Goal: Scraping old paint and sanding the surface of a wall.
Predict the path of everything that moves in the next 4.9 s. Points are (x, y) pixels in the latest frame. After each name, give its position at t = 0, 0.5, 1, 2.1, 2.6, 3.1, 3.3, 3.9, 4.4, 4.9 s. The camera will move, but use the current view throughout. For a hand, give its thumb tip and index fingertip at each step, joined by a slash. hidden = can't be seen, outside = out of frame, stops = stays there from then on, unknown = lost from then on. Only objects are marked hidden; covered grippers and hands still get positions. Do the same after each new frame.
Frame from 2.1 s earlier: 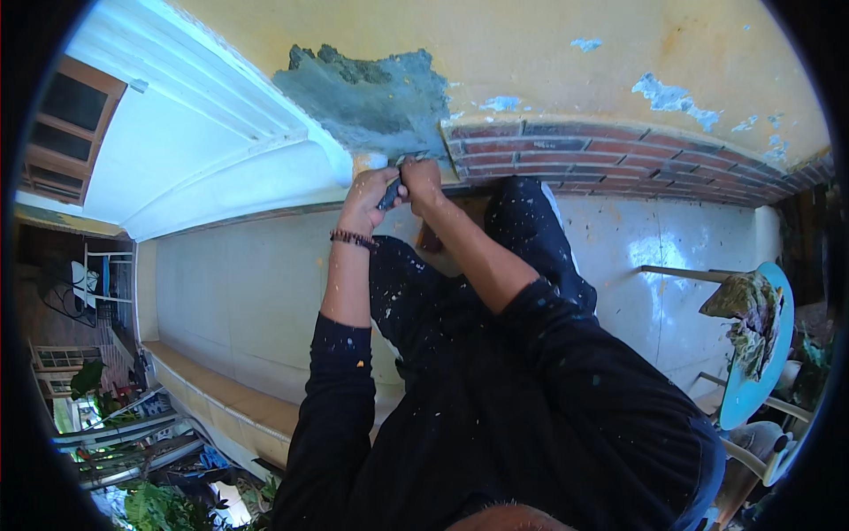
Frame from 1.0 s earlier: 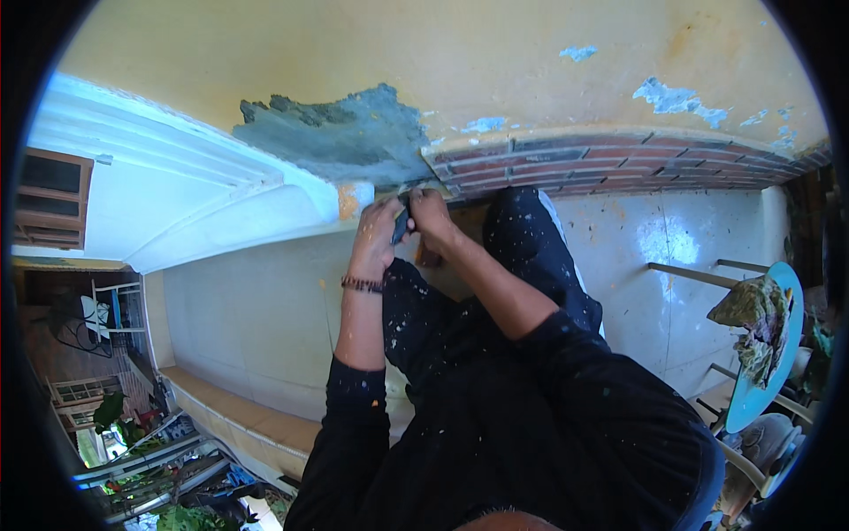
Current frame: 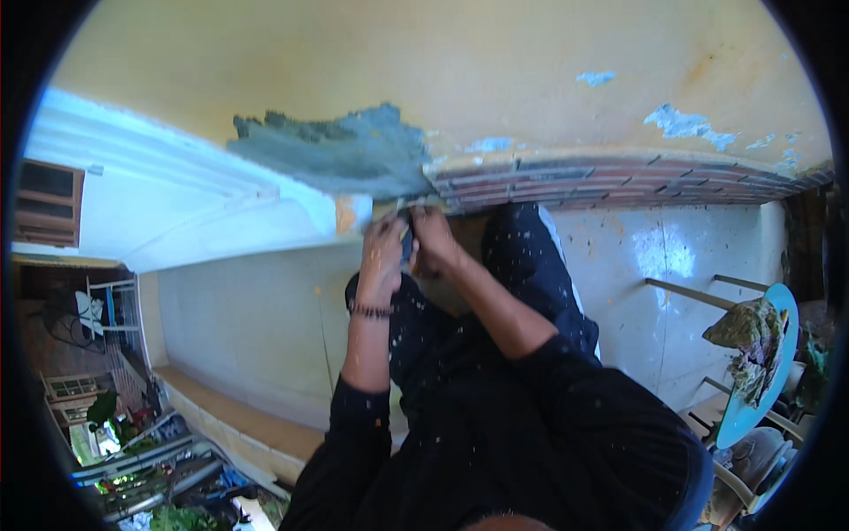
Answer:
paint scraper with dark handle: (409, 231) (403, 226) (420, 220) (432, 208) (447, 202) (449, 206) (445, 199) (448, 208) (417, 214) (416, 214)
left hand: (399, 216)/(410, 221) (393, 216)/(404, 213) (406, 213)/(414, 215) (428, 210)/(438, 197) (441, 203)/(451, 197) (455, 205)/(459, 199) (447, 200)/(455, 198) (443, 213)/(450, 207) (419, 216)/(426, 209) (417, 214)/(427, 209)
right hand: (412, 197)/(404, 214) (407, 203)/(402, 219) (406, 199)/(406, 216) (436, 212)/(427, 197) (445, 209)/(439, 198) (461, 221)/(452, 203) (458, 215)/(449, 201) (453, 220)/(442, 207) (433, 224)/(422, 211) (431, 222)/(417, 205)

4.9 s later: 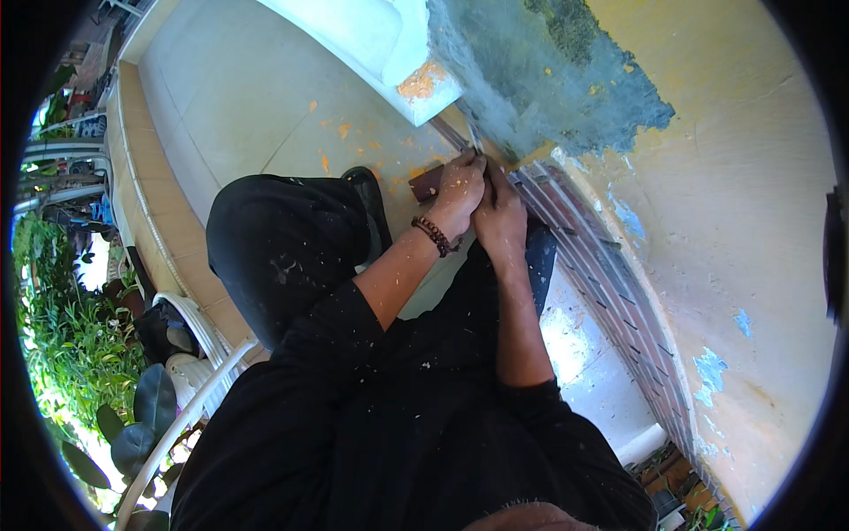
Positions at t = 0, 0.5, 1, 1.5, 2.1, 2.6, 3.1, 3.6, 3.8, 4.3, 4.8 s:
paint scraper with dark handle: (480, 155) (486, 175) (473, 164) (465, 146) (473, 124) (441, 146) (494, 151) (460, 87) (470, 80) (462, 66) (477, 60)
left hand: (479, 154)/(490, 160) (481, 167)/(493, 171) (473, 162)/(477, 150) (478, 150)/(467, 130) (437, 162)/(419, 160) (427, 184)/(440, 182) (481, 173)/(470, 140) (463, 95)/(450, 71) (469, 95)/(464, 73) (472, 83)/(469, 63) (484, 74)/(481, 52)
right hand: (486, 178)/(492, 151) (489, 195)/(502, 176) (471, 183)/(481, 161) (476, 165)/(470, 151) (462, 126)/(461, 106) (444, 155)/(442, 128) (496, 167)/(498, 136) (469, 112)/(472, 90) (471, 114)/(474, 92) (478, 107)/(480, 86) (483, 94)/(485, 73)

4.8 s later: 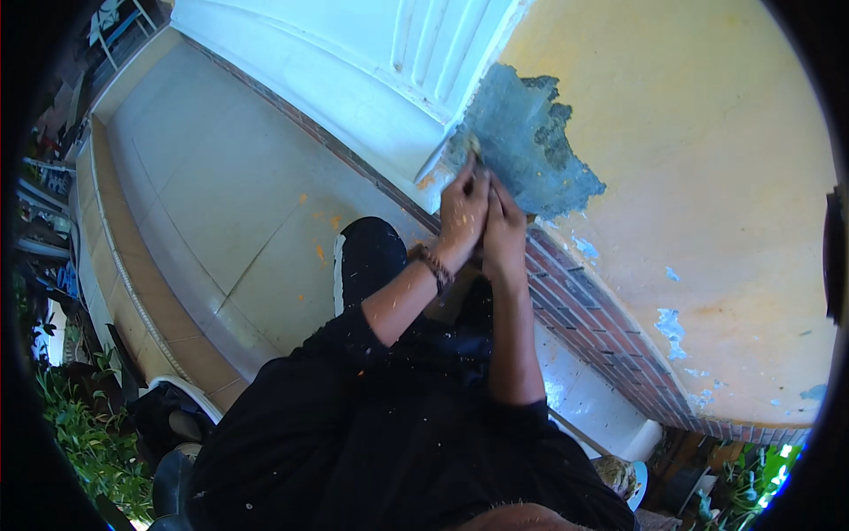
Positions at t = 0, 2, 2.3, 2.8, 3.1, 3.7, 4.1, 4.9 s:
paint scraper with dark handle: (476, 162) (495, 160) (485, 149) (490, 150) (480, 144) (484, 144) (483, 130) (495, 131)
left hand: (484, 172)/(474, 155) (490, 166)/(476, 149) (485, 143)/(470, 126) (496, 133)/(487, 125) (484, 127)/(474, 117) (483, 127)/(474, 120) (483, 115)/(473, 107) (507, 138)/(486, 118)
right hand: (486, 186)/(481, 171) (503, 194)/(498, 174) (493, 173)/(485, 155) (501, 174)/(494, 149) (490, 166)/(482, 144) (491, 165)/(482, 142) (497, 157)/(485, 136) (508, 159)/(496, 139)

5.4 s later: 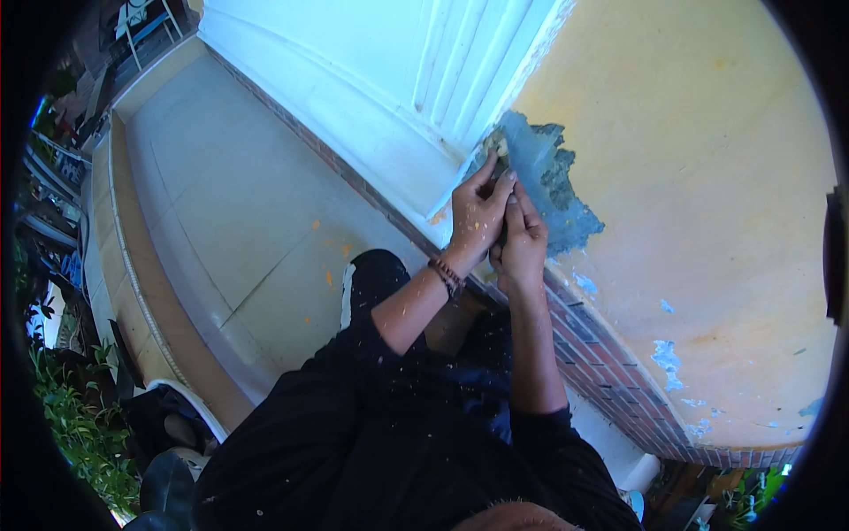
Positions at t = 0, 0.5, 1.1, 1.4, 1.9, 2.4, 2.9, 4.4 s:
left hand: (509, 171)/(494, 149) (507, 170)/(491, 147) (503, 177)/(486, 150) (509, 179)/(494, 152) (517, 162)/(499, 135) (517, 155)/(499, 125) (516, 163)/(498, 132) (514, 164)/(495, 129)
right hand: (511, 195)/(505, 177) (508, 197)/(505, 176) (501, 205)/(500, 186) (510, 209)/(515, 185) (515, 201)/(513, 179) (519, 193)/(519, 166) (514, 192)/(512, 169) (513, 195)/(509, 175)

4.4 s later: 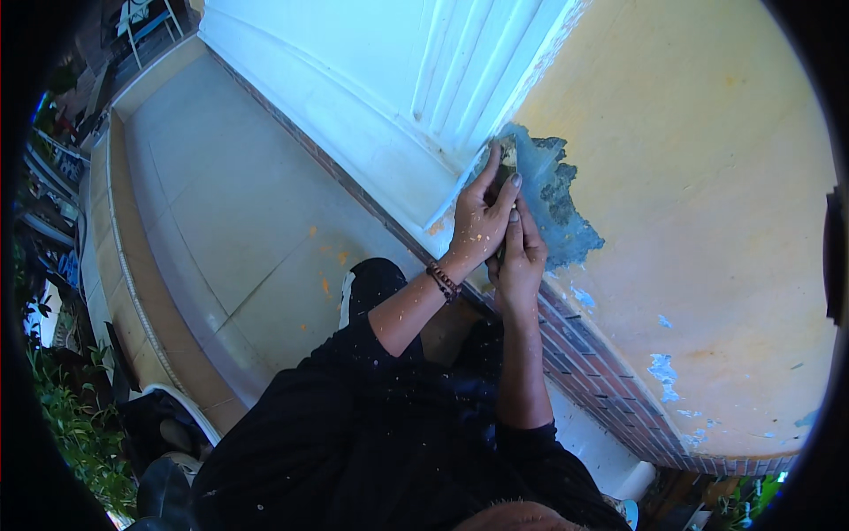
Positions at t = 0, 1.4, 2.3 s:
paint scraper with dark handle: (509, 175) (510, 183) (492, 194)
left hand: (516, 183)/(497, 146) (505, 189)/(489, 158) (503, 194)/(485, 172)
right hand: (514, 215)/(510, 193) (504, 224)/(506, 201) (502, 232)/(500, 211)

